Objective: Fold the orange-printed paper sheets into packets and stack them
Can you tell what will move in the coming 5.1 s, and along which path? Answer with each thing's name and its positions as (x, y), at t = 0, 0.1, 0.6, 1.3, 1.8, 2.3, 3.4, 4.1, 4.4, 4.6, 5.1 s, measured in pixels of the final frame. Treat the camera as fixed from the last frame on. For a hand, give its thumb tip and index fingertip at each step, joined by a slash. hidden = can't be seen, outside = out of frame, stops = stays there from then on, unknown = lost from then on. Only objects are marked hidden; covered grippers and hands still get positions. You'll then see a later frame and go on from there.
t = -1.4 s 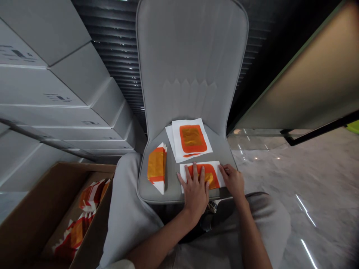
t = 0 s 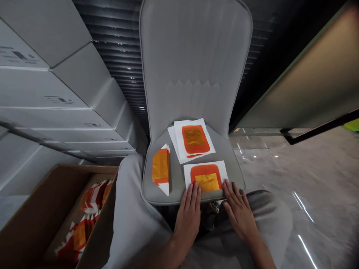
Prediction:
left hand: (200, 207)/(201, 188) (195, 208)/(197, 190) (188, 210)/(193, 192) (202, 205)/(206, 187) (199, 192)/(200, 183) (194, 181)/(196, 173) (210, 187)/(207, 169) (212, 190)/(211, 171) (213, 191)/(212, 171) (214, 192)/(211, 171) (214, 199)/(205, 168)
right hand: (225, 201)/(224, 185) (226, 201)/(226, 184) (208, 206)/(208, 187) (211, 195)/(210, 177) (216, 193)/(215, 176) (223, 178)/(220, 175) (222, 167)/(223, 169) (222, 166)/(225, 166) (223, 166)/(225, 167) (223, 166)/(225, 166) (203, 183)/(205, 166)

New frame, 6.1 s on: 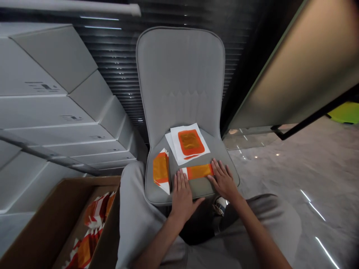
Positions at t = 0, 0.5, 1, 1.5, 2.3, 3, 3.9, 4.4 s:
left hand: (205, 195)/(188, 171) (201, 182)/(194, 165) (197, 183)/(199, 178) (197, 174)/(198, 171) (208, 187)/(203, 171) (214, 200)/(203, 171) (202, 202)/(190, 171) (205, 193)/(196, 173)
right hand: (210, 176)/(211, 161) (213, 173)/(211, 161) (218, 180)/(211, 177) (213, 174)/(213, 176) (211, 172)/(214, 172) (204, 185)/(201, 171) (222, 186)/(221, 171) (215, 166)/(215, 154)

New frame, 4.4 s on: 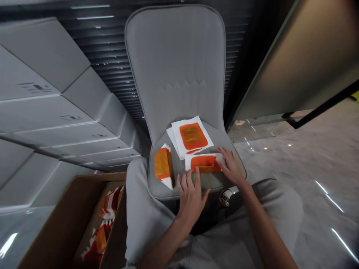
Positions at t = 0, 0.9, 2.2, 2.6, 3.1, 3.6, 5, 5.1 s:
white paper sheet with orange and gold print: (205, 163) (206, 174) (207, 176) stops
left hand: (208, 187)/(197, 168) (200, 183)/(202, 167) (205, 171)/(207, 159) (209, 175)/(206, 158) (209, 174)/(207, 157) (208, 174)/(206, 158) (203, 164)/(201, 156) (203, 164)/(202, 156)
right hand: (218, 160)/(218, 148) (207, 179)/(200, 170) (214, 171)/(208, 159) (208, 160)/(206, 148) (219, 207)/(216, 189) (219, 168)/(220, 162) (211, 166)/(201, 158) (210, 167)/(200, 158)

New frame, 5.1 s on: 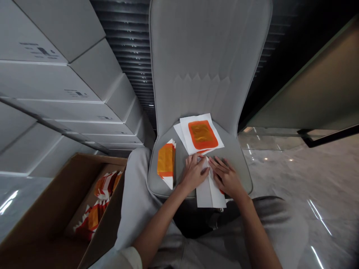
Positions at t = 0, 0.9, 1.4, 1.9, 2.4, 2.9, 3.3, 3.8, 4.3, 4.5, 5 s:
white paper sheet with orange and gold print: (210, 184) (210, 185) (210, 185) (210, 184) (210, 185) (219, 170) (223, 171) stops
left hand: (208, 168)/(208, 159) (210, 170)/(210, 157) (210, 169)/(209, 156) (210, 171)/(210, 159) (211, 181)/(217, 170) (213, 187)/(218, 183) (212, 179)/(213, 178) (213, 175)/(210, 176) (212, 174)/(208, 175) (211, 174)/(207, 174) (209, 172)/(204, 170)
right hand: (216, 172)/(207, 161) (214, 174)/(206, 162) (212, 175)/(206, 162) (225, 185)/(217, 172) (227, 198)/(214, 189) (227, 190)/(219, 180) (221, 185)/(218, 183) (220, 178)/(224, 186) (220, 177)/(223, 185) (220, 177)/(223, 185) (214, 178)/(224, 186)

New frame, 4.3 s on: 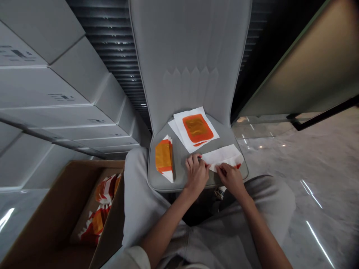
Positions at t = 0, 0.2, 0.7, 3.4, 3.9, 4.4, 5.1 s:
white paper sheet with orange and gold print: (220, 159) (221, 159) (221, 158) (223, 162) (223, 161) (229, 168) (210, 185)
left hand: (209, 165)/(206, 166) (208, 164)/(205, 165) (207, 163)/(202, 162) (217, 187)/(212, 168) (224, 178)/(217, 168) (228, 180)/(224, 173) (205, 173)/(213, 170)

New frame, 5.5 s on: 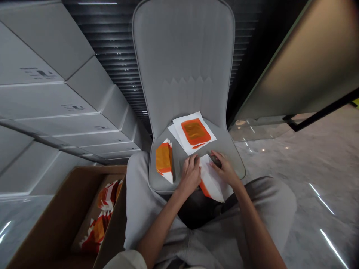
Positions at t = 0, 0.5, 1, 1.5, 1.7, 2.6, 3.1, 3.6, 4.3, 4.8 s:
white paper sheet with orange and gold print: (211, 178) (211, 184) (211, 184) (211, 185) (210, 185) (210, 185) (211, 186) (211, 185) (216, 171) (212, 163)
right hand: (212, 162)/(212, 151) (208, 161)/(208, 158) (212, 164)/(205, 161) (211, 170)/(203, 164) (211, 171)/(202, 165) (214, 172)/(203, 165) (215, 172)/(204, 166) (222, 176)/(213, 165) (228, 179)/(217, 172) (213, 182)/(207, 178)

